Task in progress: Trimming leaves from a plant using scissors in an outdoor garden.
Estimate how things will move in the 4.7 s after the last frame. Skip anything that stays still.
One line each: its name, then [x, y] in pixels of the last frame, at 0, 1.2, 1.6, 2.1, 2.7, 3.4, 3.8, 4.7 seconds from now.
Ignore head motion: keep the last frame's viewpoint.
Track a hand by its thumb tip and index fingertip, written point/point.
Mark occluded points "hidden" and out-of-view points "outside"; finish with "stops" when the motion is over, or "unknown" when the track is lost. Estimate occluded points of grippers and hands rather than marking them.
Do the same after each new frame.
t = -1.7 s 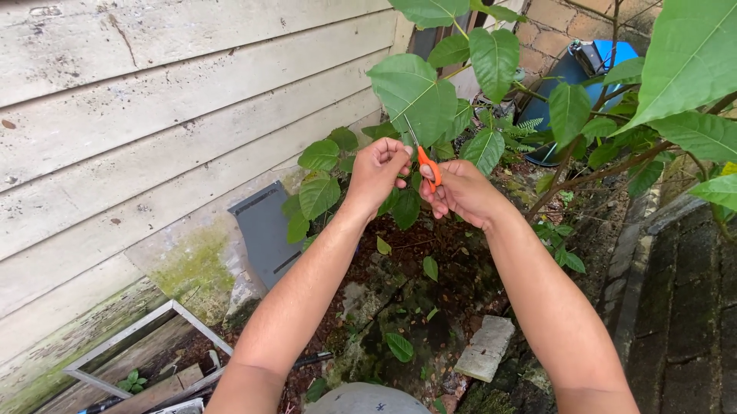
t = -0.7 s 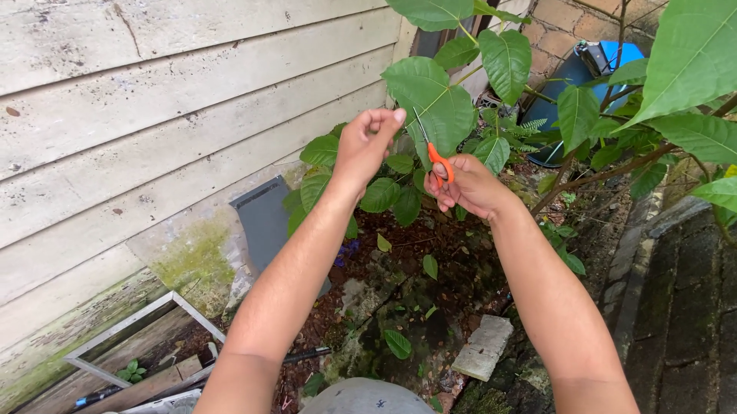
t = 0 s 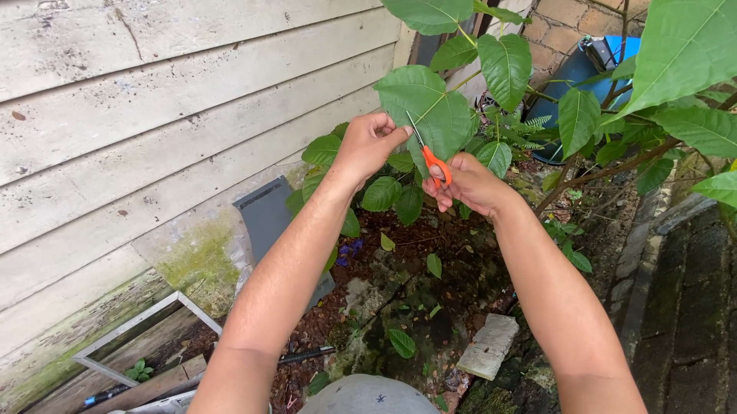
orange-handled scissors: [430, 156] [428, 147] [426, 138] [411, 132] [409, 200] [408, 199] [424, 198] [479, 144]
large green leaf on stem: [425, 108] [431, 108] [437, 101] [406, 48] [406, 48] [406, 48] [406, 48] [437, 12]
left hand: [405, 134]/[399, 141] [408, 122]/[403, 131] [397, 96]/[397, 101] [387, 109]/[390, 113] [374, 139]/[373, 136] [380, 155]/[382, 153] [352, 207]/[351, 218] [409, 30]/[410, 36]
right hand: [427, 170]/[432, 193] [428, 161]/[432, 181] [426, 154]/[429, 173] [411, 145]/[413, 168] [426, 201]/[402, 233] [414, 206]/[401, 233] [429, 206]/[415, 232] [480, 159]/[466, 189]

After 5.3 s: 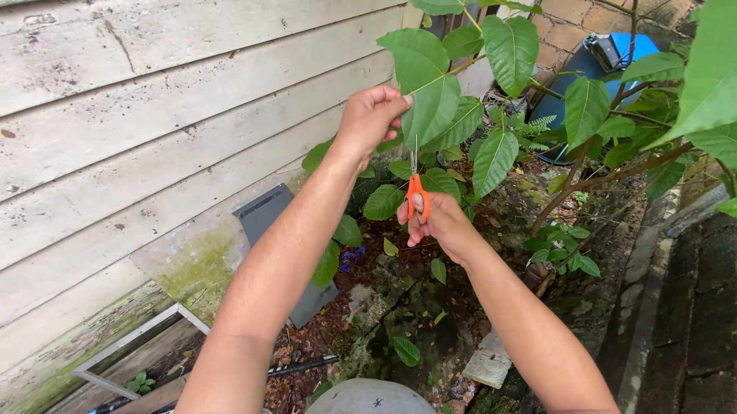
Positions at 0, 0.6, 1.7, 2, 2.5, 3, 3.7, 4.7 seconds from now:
orange-handled scissors: [416, 183] [408, 182] [407, 181] [411, 177] [409, 184] [403, 173] [418, 173] [424, 157]
large green leaf on stem: [423, 83] [413, 92] [406, 109] [406, 117] [406, 119] [404, 120] [416, 122] [440, 123]
left hand: [404, 104]/[407, 104] [397, 116]/[400, 117] [395, 132]/[398, 133] [395, 138]/[396, 139] [392, 140]/[394, 140] [392, 140]/[391, 140] [404, 135]/[400, 142] [403, 146]/[400, 151]
right hand: [412, 192]/[401, 217] [401, 196]/[395, 216] [400, 195]/[396, 218] [405, 190]/[400, 214] [411, 194]/[401, 222] [402, 183]/[394, 209] [416, 186]/[412, 208] [428, 166]/[430, 193]

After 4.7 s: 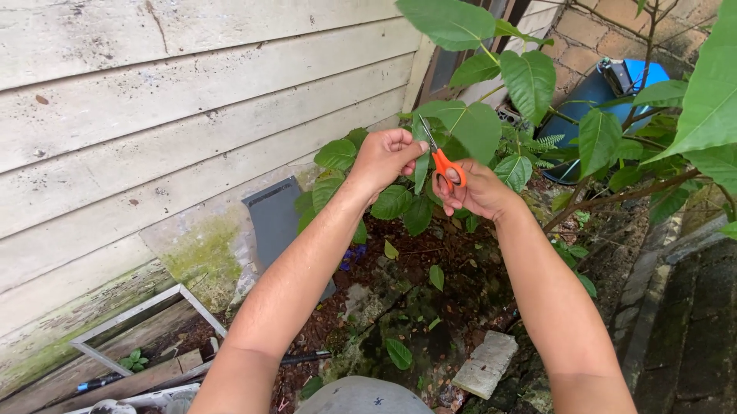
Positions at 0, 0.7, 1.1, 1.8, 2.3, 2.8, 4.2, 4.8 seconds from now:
orange-handled scissors: [441, 159] [438, 173] [430, 233] [434, 247] [429, 250] [430, 252] [429, 252] [426, 247]
large green leaf on stem: [463, 125] [498, 41] stops
narrow green leaf strip: [421, 169] [408, 154] [416, 207] [422, 215] [421, 212] [412, 212] [404, 226] [424, 207]
left hand: [423, 146]/[419, 151] [401, 170]/[403, 173] [409, 213]/[408, 217] [417, 222]/[416, 227] [411, 217]/[415, 213] [412, 220]/[414, 206] [411, 218]/[415, 199] [415, 207]/[418, 196]
right hand: [444, 168]/[443, 194] [440, 184]/[435, 206] [427, 246]/[426, 262] [429, 262]/[434, 277] [423, 266]/[424, 276] [423, 267]/[424, 279] [423, 263]/[421, 281] [420, 256]/[415, 273]

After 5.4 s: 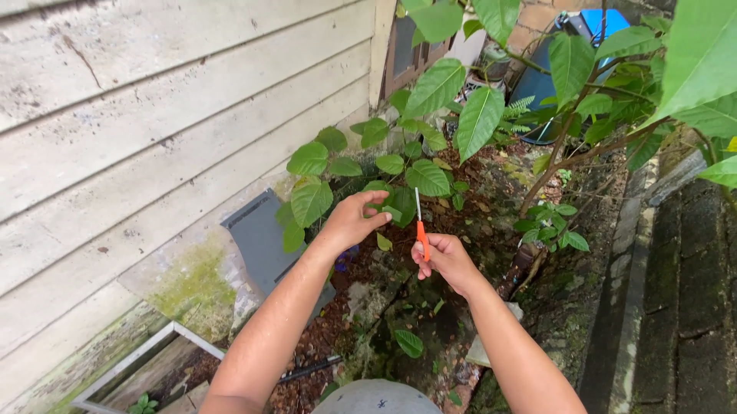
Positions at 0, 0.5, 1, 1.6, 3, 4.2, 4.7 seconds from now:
orange-handled scissors: [420, 229] [442, 217] [431, 187] [382, 105] [378, 128] [379, 113] [408, 110]
large green leaf on stem: [435, 18] [435, 18] [429, 3] [405, 51] [415, 95] [426, 14] [426, 14]
left hand: [391, 214]/[387, 197] [364, 103]/[366, 88] outside [359, 40]/[361, 40] [359, 94]/[363, 94] [363, 96]/[366, 93] [369, 36]/[372, 50]
right hand: [414, 243]/[415, 259] [432, 234]/[432, 250] [424, 203]/[423, 227] [385, 103]/[367, 148] [374, 131]/[367, 165] [370, 123]/[372, 150] [407, 117]/[393, 151]

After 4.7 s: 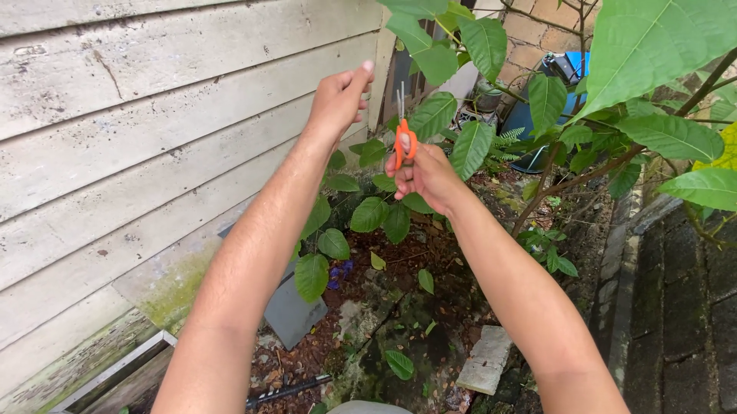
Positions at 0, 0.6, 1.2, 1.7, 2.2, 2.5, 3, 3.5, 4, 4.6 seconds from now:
orange-handled scissors: [403, 130] [432, 131] [411, 152] [414, 177] [414, 172] [405, 168] [405, 175] [401, 168] [398, 164] [399, 146]
large green leaf on stem: [424, 48] [415, 44] [399, 93] [399, 109] [398, 112] [396, 120] [392, 124] [392, 129] [392, 132] [425, 109]
left hand: [370, 66]/[372, 78] [399, 34]/[400, 41] [389, 89]/[383, 98] [387, 104]/[381, 112] [384, 114]/[382, 120] [383, 118]/[380, 124] [378, 123]/[376, 129] [374, 127]/[376, 135] [372, 135]/[374, 139] [379, 129]/[382, 132]
right hand: [402, 136]/[389, 167] [434, 139]/[413, 171] [407, 163]/[405, 191] [413, 181]/[406, 211] [413, 176]/[403, 209] [401, 181]/[402, 206] [400, 180]/[402, 205] [397, 178]/[401, 202] [395, 172]/[400, 196] [397, 155]/[397, 179]

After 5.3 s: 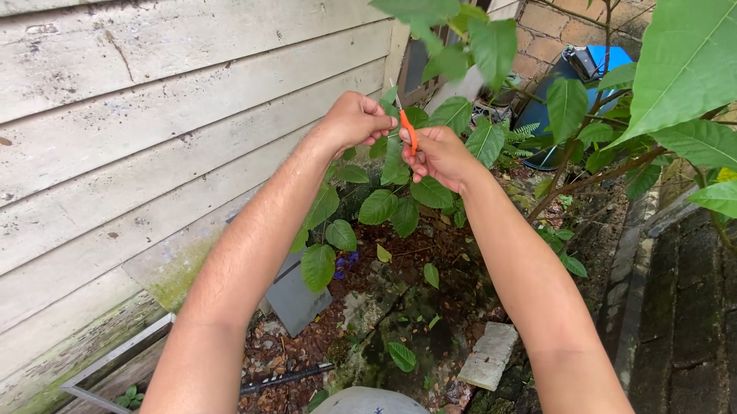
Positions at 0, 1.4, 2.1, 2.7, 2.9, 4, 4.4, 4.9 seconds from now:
orange-handled scissors: [405, 122] [410, 202] [403, 207] [394, 221] [402, 213] [395, 219] [394, 224] [399, 228]
wide green leaf piece: [391, 129] [387, 157] [386, 159] [389, 164] [388, 166] [390, 171] stops
left hand: [391, 123]/[390, 128] [383, 155]/[379, 147] [384, 158]/[379, 150] [384, 164]/[380, 158] [386, 166]/[381, 159] [394, 180]/[390, 172] [396, 187]/[393, 180] [394, 185]/[396, 184]
right hand: [400, 132]/[403, 154] [403, 211]/[389, 230] [394, 217]/[379, 233] [384, 229]/[373, 242] [388, 225]/[380, 241] [382, 230]/[377, 246] [385, 236]/[376, 250] [388, 239]/[381, 254]

